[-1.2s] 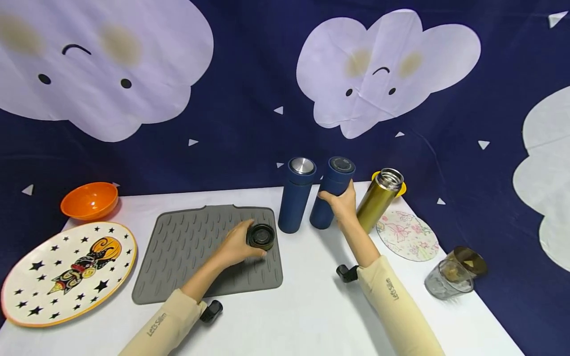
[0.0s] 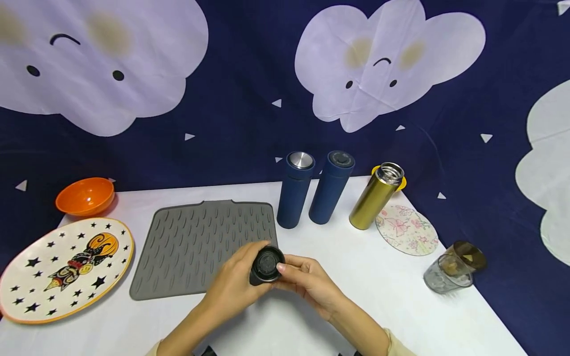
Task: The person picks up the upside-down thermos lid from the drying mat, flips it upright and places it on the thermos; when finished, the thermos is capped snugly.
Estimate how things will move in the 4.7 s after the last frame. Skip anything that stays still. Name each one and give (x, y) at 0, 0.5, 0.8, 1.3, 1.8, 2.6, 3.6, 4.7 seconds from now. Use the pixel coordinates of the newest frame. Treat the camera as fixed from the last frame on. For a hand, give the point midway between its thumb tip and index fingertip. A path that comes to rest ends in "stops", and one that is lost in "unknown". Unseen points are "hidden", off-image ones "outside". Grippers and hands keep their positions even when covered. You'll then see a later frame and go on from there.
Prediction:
gold thermos lid with silver top: (267, 265) (267, 271) (270, 274) (267, 288) (266, 289) (280, 246) (287, 209) (323, 211)
gold thermos body: (375, 197) (375, 197) (375, 197) (375, 197) (375, 197) (375, 198) (318, 237) (315, 240)
left hand: (272, 262) (269, 265) (263, 269) (277, 288) (278, 291) (292, 250) (299, 213) (329, 204)
right hand: (274, 264) (275, 275) (276, 278) (277, 300) (285, 284) (378, 194) (318, 231) (314, 234)

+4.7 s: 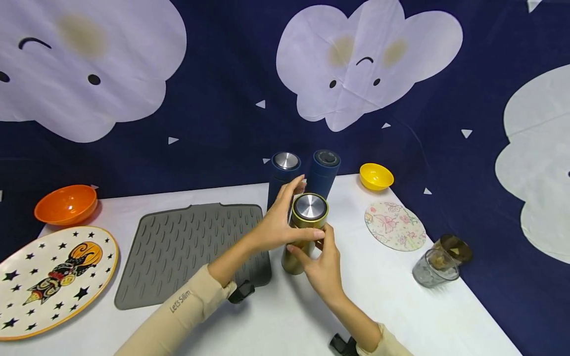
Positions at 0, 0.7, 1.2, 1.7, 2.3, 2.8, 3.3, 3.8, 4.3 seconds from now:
gold thermos lid with silver top: (309, 211) (310, 211) (306, 211) (310, 211) (309, 213) (308, 211) (303, 216) (299, 220) (303, 217)
left hand: (315, 203) (316, 204) (316, 207) (310, 206) (308, 207) (314, 210) (311, 210) (308, 222) (310, 216)

